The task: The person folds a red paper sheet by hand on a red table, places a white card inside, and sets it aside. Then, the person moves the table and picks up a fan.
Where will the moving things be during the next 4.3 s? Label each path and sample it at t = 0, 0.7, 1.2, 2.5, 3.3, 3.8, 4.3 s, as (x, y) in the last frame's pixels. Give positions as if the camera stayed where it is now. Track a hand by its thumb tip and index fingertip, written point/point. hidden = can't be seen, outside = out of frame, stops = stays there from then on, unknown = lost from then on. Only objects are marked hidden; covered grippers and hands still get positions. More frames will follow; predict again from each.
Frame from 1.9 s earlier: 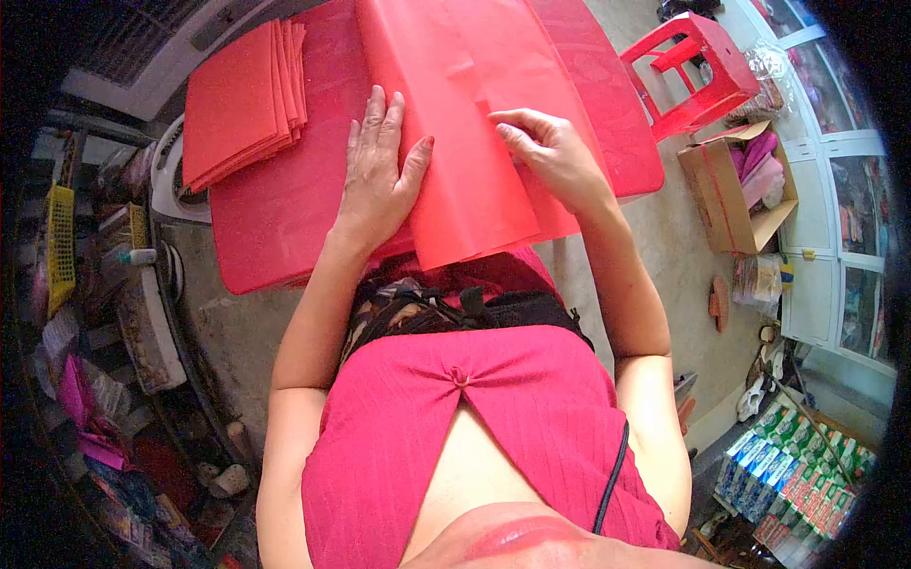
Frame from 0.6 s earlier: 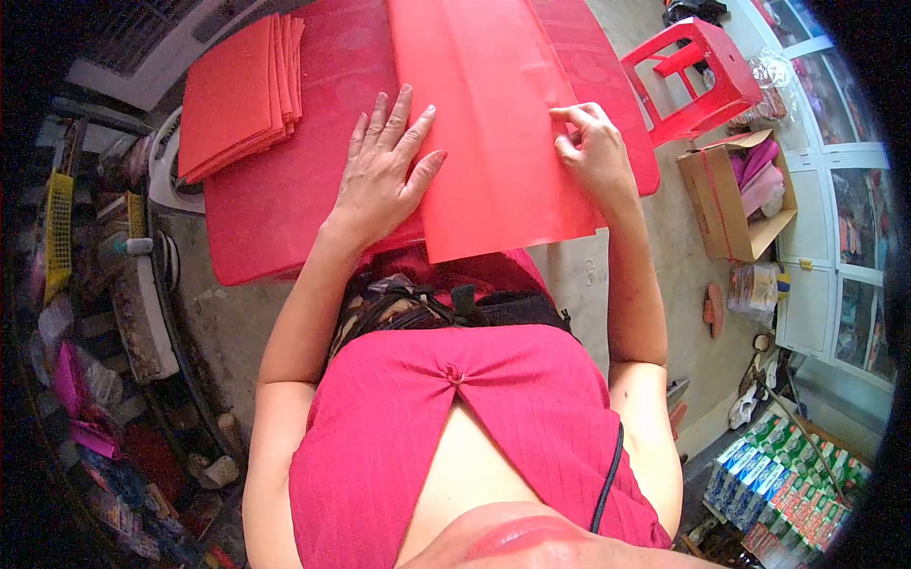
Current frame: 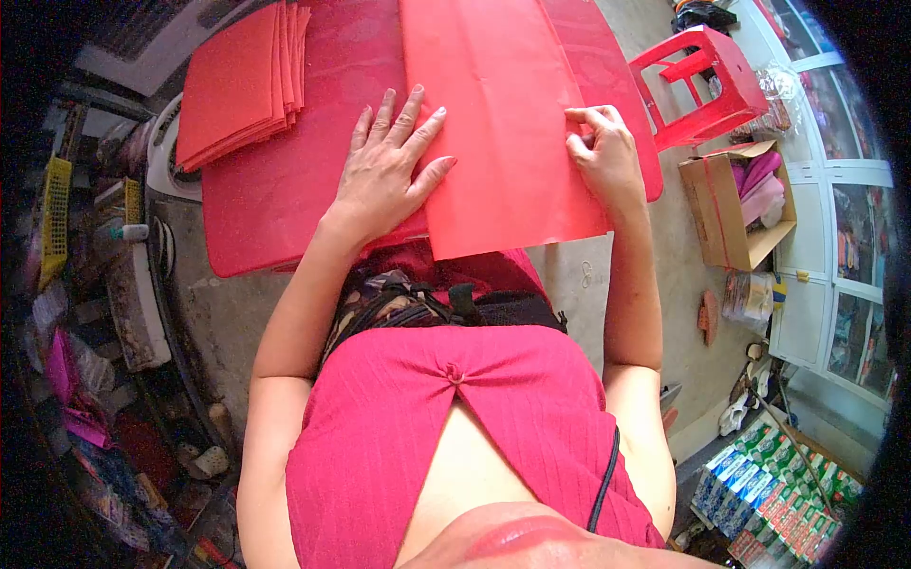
large red paper sheet: (491, 100) (495, 107) (498, 110) (507, 129) (513, 122) (506, 109) (510, 106)
right hand: (572, 133)/(571, 116) (573, 133)/(573, 117) (573, 130)/(574, 110) (581, 132)/(580, 104) (583, 136)/(583, 107) stops

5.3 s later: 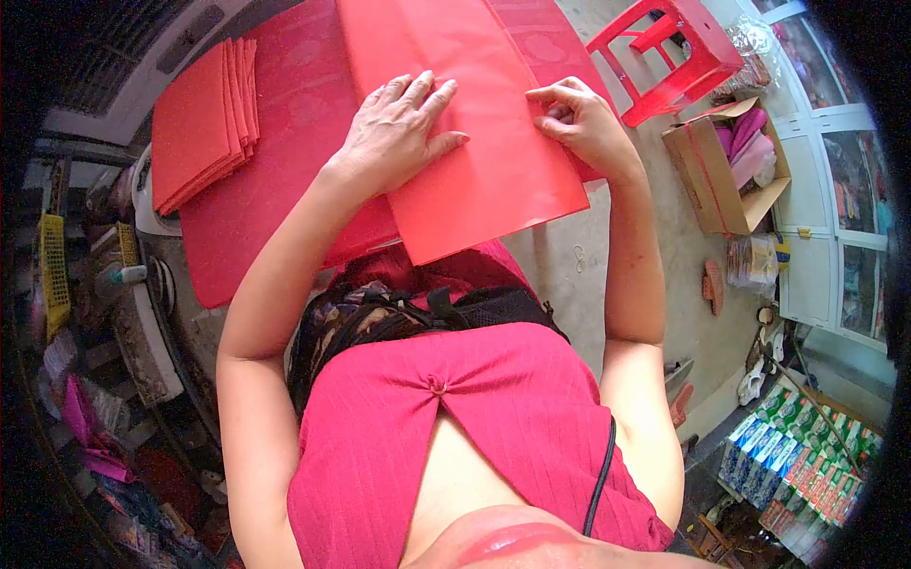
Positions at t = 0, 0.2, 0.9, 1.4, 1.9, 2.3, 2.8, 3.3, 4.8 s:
large red paper sheet: (455, 105) (456, 102) (452, 112) (447, 105) (434, 95) (436, 90) (416, 95) (416, 80) (372, 106)
left hand: (461, 134)/(448, 81) (461, 136)/(450, 84) (438, 130)/(410, 72) (409, 96)/(364, 56) (359, 6)/outside (372, 30)/(340, 4) (402, 265)/(393, 187) (394, 292)/(388, 260) (324, 253)/(326, 241)
right hand: (540, 120)/(529, 99) (537, 113)/(535, 93) (488, 119)/(490, 73) stops

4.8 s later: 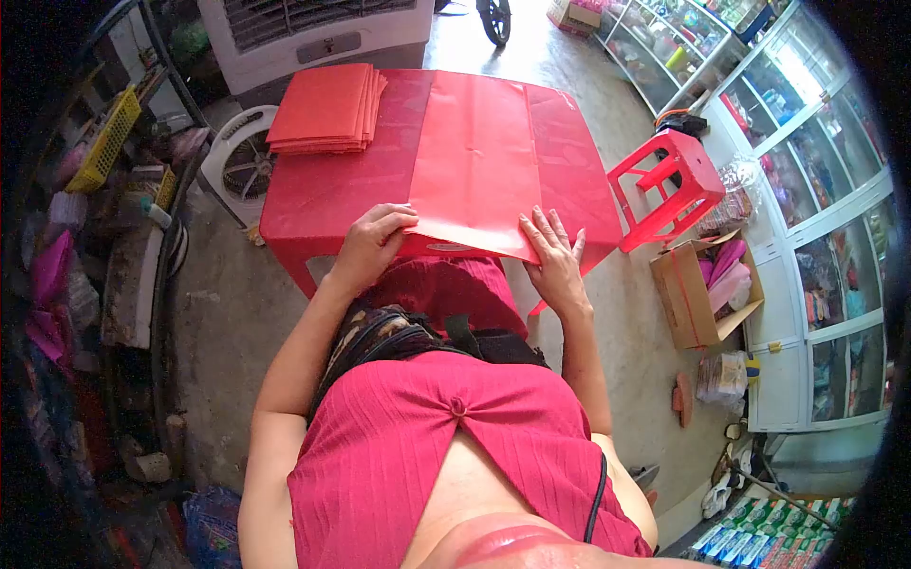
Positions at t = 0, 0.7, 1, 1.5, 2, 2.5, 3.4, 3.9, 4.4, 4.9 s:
large red paper sheet: (477, 149) (472, 167) (472, 178) (467, 170) (465, 171) (473, 159) (470, 160) (477, 158) (486, 154) (478, 176)
left hand: (405, 231)/(412, 221) (406, 237)/(409, 230) (410, 239)/(409, 234) (409, 238)/(408, 231) (409, 229)/(408, 222) (404, 225)/(405, 221) (397, 211)/(400, 213) (393, 217)/(399, 223) (399, 160)/(415, 178) (421, 194)/(434, 171)
right hand: (529, 258)/(523, 218) (534, 250)/(523, 216) (538, 252)/(530, 220) (541, 260)/(529, 222) (536, 251)/(527, 217) (538, 258)/(527, 223) (530, 246)/(527, 221) (528, 232)/(528, 212) (532, 235)/(524, 217) (540, 243)/(518, 212)

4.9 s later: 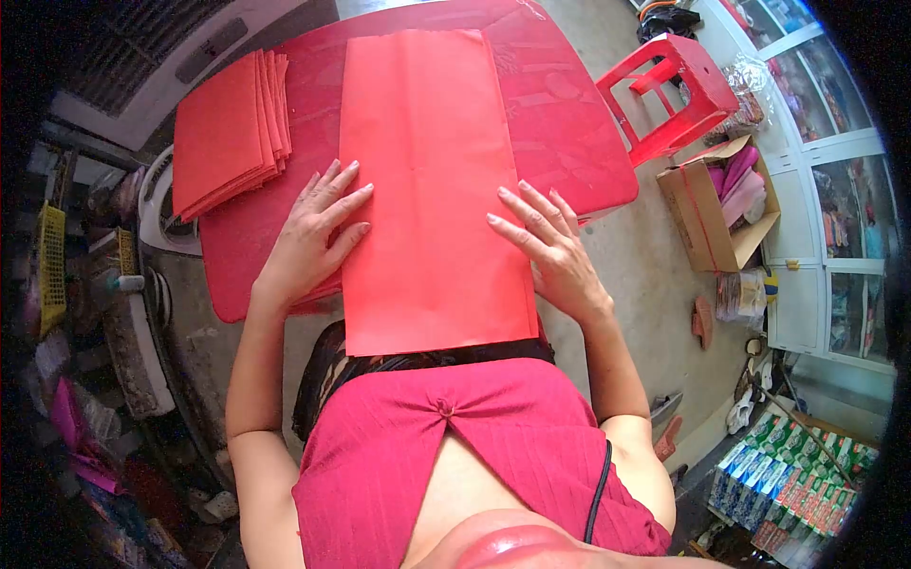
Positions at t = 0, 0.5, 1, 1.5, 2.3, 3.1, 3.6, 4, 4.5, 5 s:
large red paper sheet: (427, 178) (426, 191) (425, 199) (426, 161) (425, 152) (421, 148) (420, 143) (407, 151) stops
left hand: (359, 224)/(366, 185) (329, 261)/(362, 234) (372, 295)/(391, 254) (363, 255)/(372, 230) (340, 203)/(340, 211) (335, 201)/(331, 215) (341, 193)/(333, 202) (322, 207)/(315, 195) (324, 219)/(316, 192) (432, 273)/(436, 217)
right hand: (528, 248)/(492, 220) (512, 240)/(494, 214) (510, 256)/(491, 227) (509, 254)/(495, 231) (510, 220)/(512, 203) (513, 216)/(532, 222) (507, 167)/(536, 122) (497, 181)/(521, 131) (497, 175)/(516, 135) (493, 170)/(507, 135)

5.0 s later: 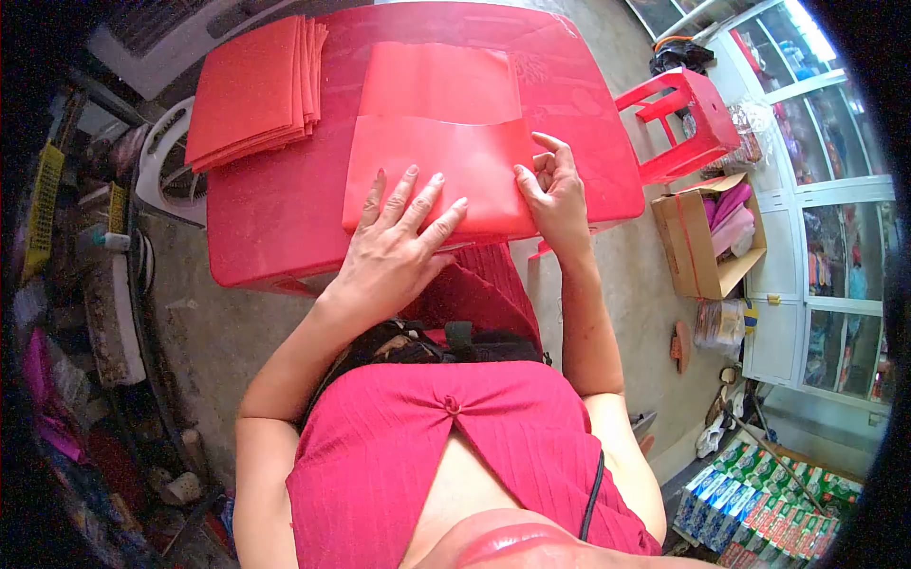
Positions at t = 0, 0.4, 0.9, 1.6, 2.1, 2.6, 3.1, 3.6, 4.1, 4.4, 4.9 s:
large red paper sheet: (438, 142) (440, 139) (441, 141) (495, 153) (500, 157) (494, 152) stops
left hand: (449, 258)/(463, 204) (472, 238)/(490, 197) (464, 239)/(483, 215) (418, 204)/(426, 166) (436, 213)/(429, 156) (443, 224)/(433, 158) stops
right hand: (517, 169)/(534, 138) (516, 167)/(532, 139) (500, 72)/(530, 59) (591, 196)/(646, 173) (500, 237)/(500, 208) (507, 225)/(505, 203) (571, 197)/(568, 168) (514, 194)/(511, 167) (522, 210)/(502, 184) (517, 208)/(501, 181) (475, 201)/(475, 161)

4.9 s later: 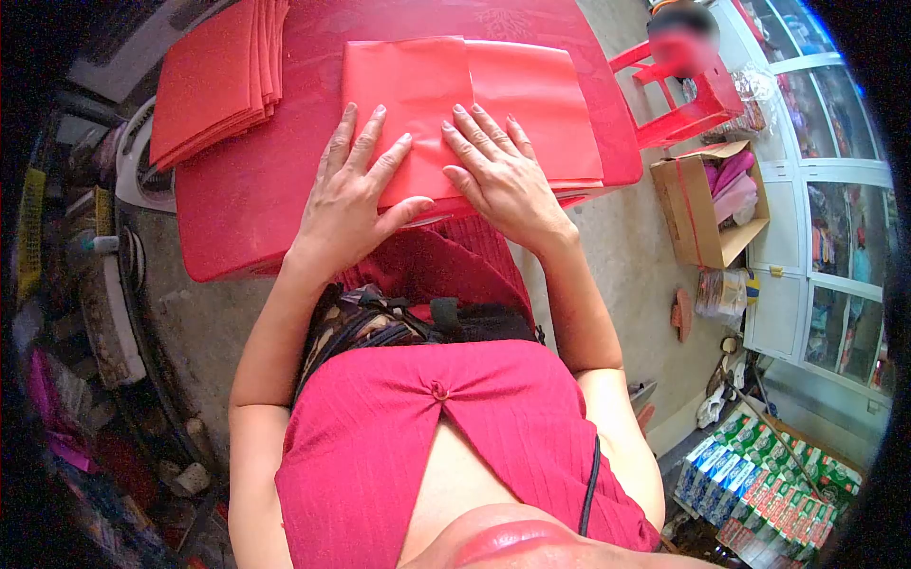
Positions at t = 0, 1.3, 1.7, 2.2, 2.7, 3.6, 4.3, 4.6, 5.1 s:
large red paper sheet: (467, 117) (464, 115) (463, 114) (462, 117) (463, 117) (452, 115) (441, 120) (443, 117) (449, 117)
right hand: (450, 171)/(450, 127) (435, 124)/(441, 79) (437, 120)/(451, 74) stops

